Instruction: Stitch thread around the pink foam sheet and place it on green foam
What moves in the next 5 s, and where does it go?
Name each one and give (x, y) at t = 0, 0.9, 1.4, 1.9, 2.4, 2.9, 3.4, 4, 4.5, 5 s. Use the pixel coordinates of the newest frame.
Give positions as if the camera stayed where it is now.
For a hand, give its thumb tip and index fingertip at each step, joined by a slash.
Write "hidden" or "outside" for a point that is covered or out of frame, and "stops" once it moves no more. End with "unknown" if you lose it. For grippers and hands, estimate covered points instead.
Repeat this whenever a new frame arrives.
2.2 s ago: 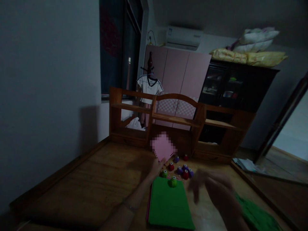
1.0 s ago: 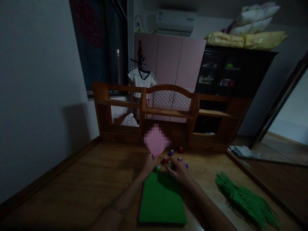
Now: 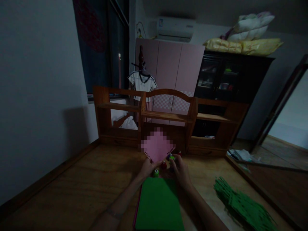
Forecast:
pink foam sheet with perforated edges: (158, 146) (161, 149) (163, 152) (160, 148) (157, 146) stops

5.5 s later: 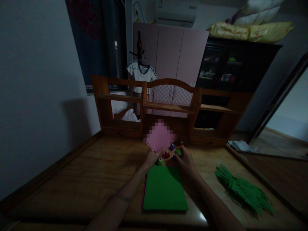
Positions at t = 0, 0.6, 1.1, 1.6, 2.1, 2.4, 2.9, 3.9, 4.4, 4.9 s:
pink foam sheet with perforated edges: (160, 137) (160, 137) (160, 137) (160, 137) (160, 137) (160, 137) (161, 137) (156, 136) (148, 138) (146, 138)
left hand: (165, 149)/(163, 146) (165, 150)/(163, 145) (165, 150)/(164, 146) (166, 149)/(164, 147) (165, 150)/(164, 147) (166, 150)/(164, 146) (166, 150)/(164, 146) (164, 149)/(163, 150) (159, 145)/(160, 150) (156, 144)/(158, 150)

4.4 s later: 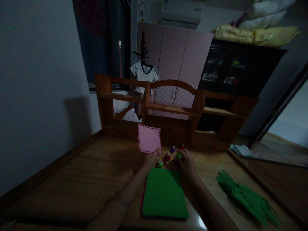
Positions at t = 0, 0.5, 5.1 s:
pink foam sheet with perforated edges: (149, 139) (147, 139) (164, 142)
left hand: (160, 147)/(161, 152) (157, 146)/(159, 152) (169, 154)/(167, 149)

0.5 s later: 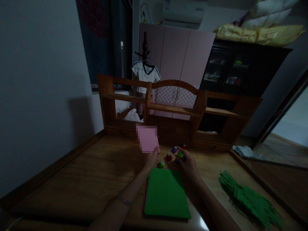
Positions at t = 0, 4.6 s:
pink foam sheet with perforated edges: (148, 139) (165, 142)
left hand: (158, 146)/(160, 153) (171, 154)/(168, 149)

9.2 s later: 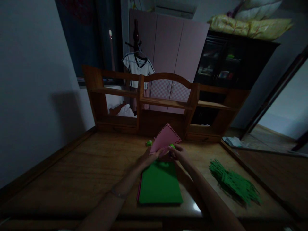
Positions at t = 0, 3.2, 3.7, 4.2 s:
pink foam sheet with perforated edges: hidden (162, 138) (146, 132) (144, 133)
small green craft punch: (172, 147) (168, 154) stops
right hand: (170, 148)/(171, 150) (167, 150)/(165, 155) (164, 157)/(165, 151) (166, 156)/(165, 150)

